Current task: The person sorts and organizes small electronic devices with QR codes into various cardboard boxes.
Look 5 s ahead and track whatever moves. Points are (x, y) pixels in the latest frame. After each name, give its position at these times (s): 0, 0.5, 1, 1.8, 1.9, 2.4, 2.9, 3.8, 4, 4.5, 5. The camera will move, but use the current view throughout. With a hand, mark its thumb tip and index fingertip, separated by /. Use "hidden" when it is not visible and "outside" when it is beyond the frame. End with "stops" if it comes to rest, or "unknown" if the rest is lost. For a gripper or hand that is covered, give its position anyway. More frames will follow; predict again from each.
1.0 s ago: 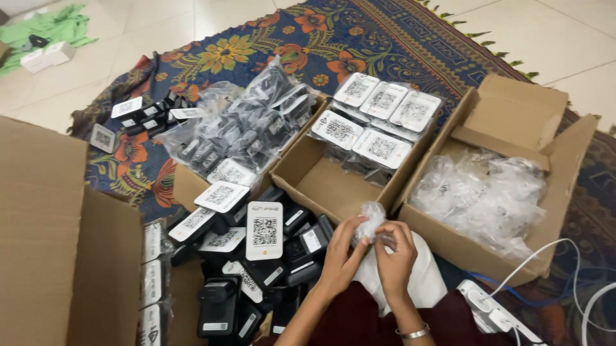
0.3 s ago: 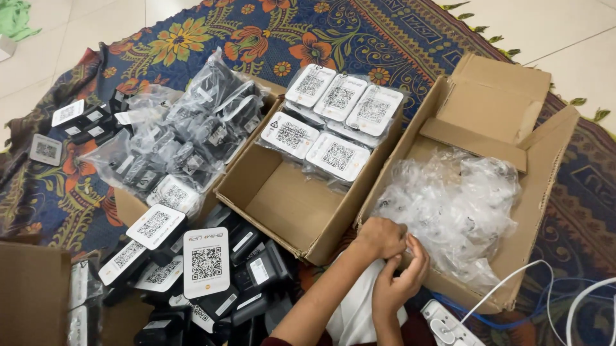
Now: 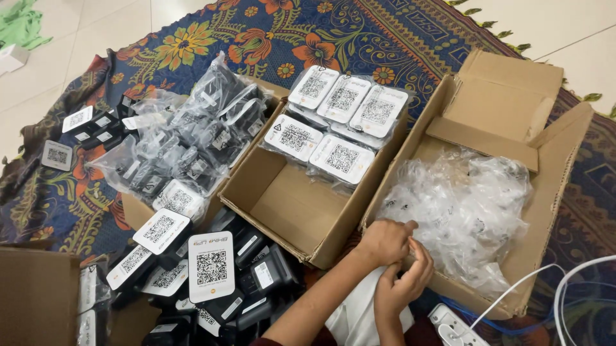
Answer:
QR code device in clear plastic wrap: (342, 160) (342, 160) (342, 160) (342, 160) (342, 160) (320, 190) (268, 254) (222, 292) (196, 297) (224, 299) (194, 328)
left hand: (409, 240)/(412, 228) (338, 174)/(353, 146) (331, 173)/(346, 140) (335, 191)/(338, 140) (328, 184)/(333, 139) (321, 221)/(299, 189) (262, 264)/(271, 251) (238, 306)/(243, 275) (222, 308)/(227, 276) (204, 309)/(219, 282) (168, 287)/(190, 275)
right hand: (400, 261)/(411, 240) (358, 249)/(385, 223) (339, 258)/(358, 232) (339, 259)/(355, 234) (339, 258)/(354, 235) (326, 263)/(349, 237) (301, 275)/(303, 266) (245, 331)/(216, 303) (208, 324)/(163, 304) (223, 331)/(223, 289) outside/(214, 306)

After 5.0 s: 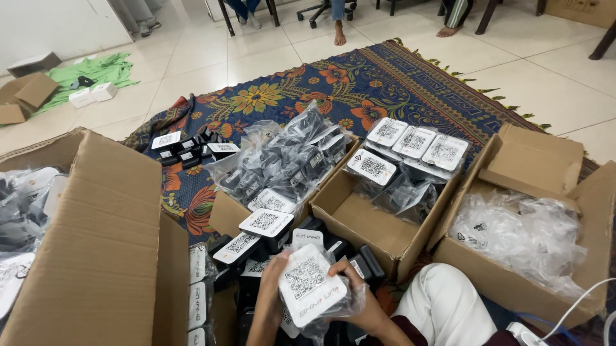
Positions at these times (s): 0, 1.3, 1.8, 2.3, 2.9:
QR code device in clear plastic wrap: (314, 285) (336, 269) (333, 268) (332, 288) (327, 261)
left hand: (284, 254)/(294, 252) (321, 266)/(310, 271) (305, 257)/(300, 252) (302, 268)/(309, 260) (291, 255)/(300, 250)
right hand: (324, 317)/(330, 270) (329, 291)/(356, 234) (334, 294)/(339, 260) (350, 290)/(341, 264) (360, 268)/(354, 255)

